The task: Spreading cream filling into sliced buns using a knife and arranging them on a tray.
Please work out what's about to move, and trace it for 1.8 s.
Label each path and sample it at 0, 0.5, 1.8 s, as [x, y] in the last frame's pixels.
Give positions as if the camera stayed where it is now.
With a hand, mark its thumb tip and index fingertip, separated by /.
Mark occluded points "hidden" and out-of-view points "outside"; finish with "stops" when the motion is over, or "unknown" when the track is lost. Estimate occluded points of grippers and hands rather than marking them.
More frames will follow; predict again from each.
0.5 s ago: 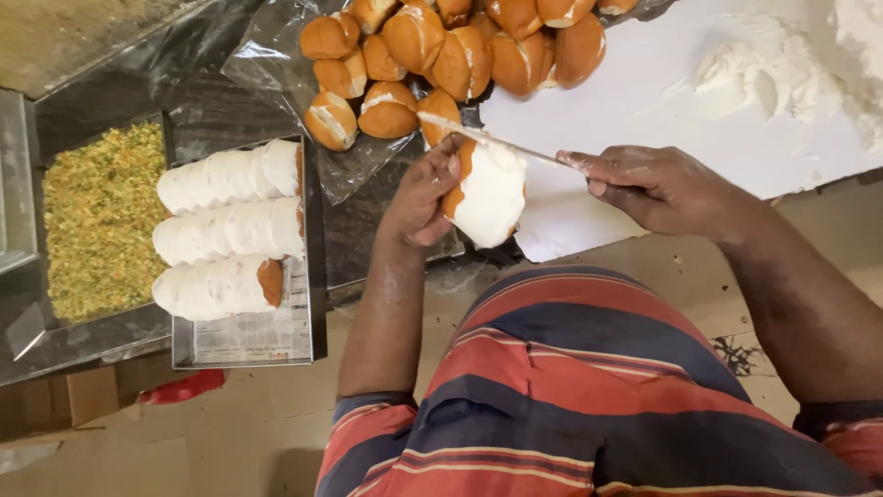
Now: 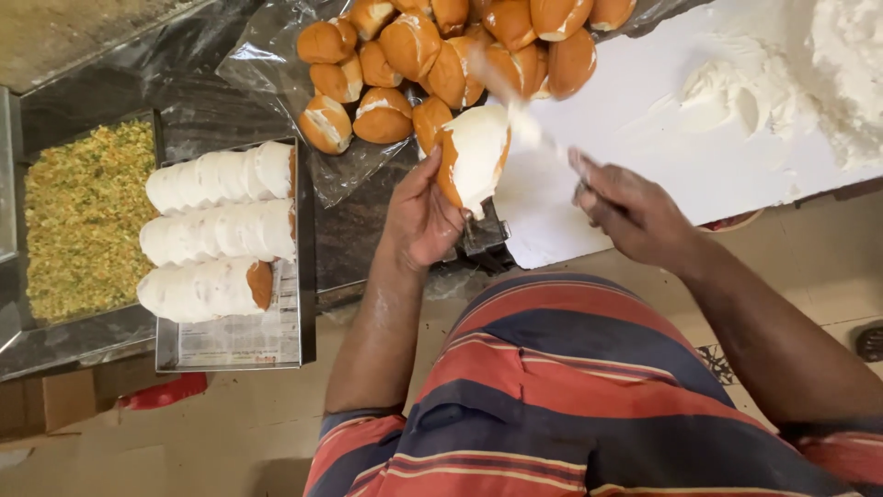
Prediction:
cream-covered bun: [473, 157] [439, 141] [425, 177]
spreading knife with dark blue handle: [546, 141] [541, 173] [472, 158]
left hand: [430, 150]/[465, 136] [405, 151]/[433, 132] [466, 201]/[389, 155]
right hand: [584, 207]/[572, 156] [590, 219]/[572, 191] [483, 212]/[470, 155]

